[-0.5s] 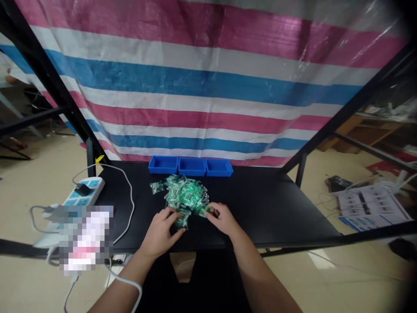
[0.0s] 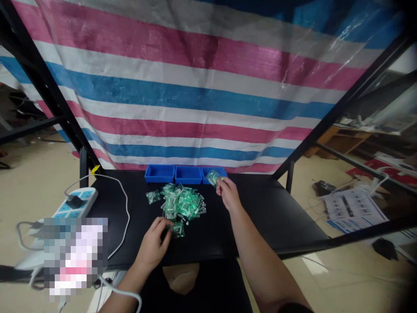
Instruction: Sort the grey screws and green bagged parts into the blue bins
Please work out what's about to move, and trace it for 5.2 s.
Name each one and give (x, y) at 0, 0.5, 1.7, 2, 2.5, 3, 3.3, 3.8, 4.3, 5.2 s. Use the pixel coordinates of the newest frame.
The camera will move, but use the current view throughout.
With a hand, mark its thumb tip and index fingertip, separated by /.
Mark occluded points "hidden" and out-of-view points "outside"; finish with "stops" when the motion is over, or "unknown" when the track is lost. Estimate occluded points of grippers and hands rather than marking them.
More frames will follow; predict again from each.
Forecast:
small bag of green parts: hidden hidden (191, 203) (193, 202) (212, 168) (212, 175) (212, 175) hidden hidden hidden
small bag of green parts: hidden hidden hidden hidden hidden (187, 198) (188, 196) (210, 173) stops
left hand: (170, 229)/(174, 225) (167, 228)/(168, 224) (170, 231)/(171, 233) (171, 232)/(173, 232) (175, 237)/(177, 231) stops
right hand: (217, 179)/(217, 181) (184, 228)/(181, 219) (195, 205)/(196, 201) (196, 203)/(199, 204) (215, 166)/(217, 172) (192, 200)/(193, 197) (191, 197)/(192, 196) (211, 173)/(215, 175) (193, 200)/(195, 199) (198, 192)/(199, 189)

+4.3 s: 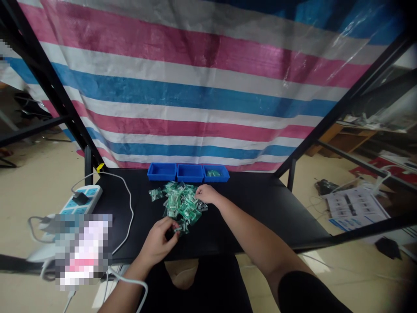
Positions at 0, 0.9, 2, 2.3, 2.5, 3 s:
small bag of green parts: (190, 190) (193, 190) (211, 174) stops
right hand: (195, 198)/(196, 197) (199, 191)/(200, 187) (213, 180)/(213, 179) (184, 191)/(187, 188) (179, 193)/(182, 187) (181, 191)/(183, 189)

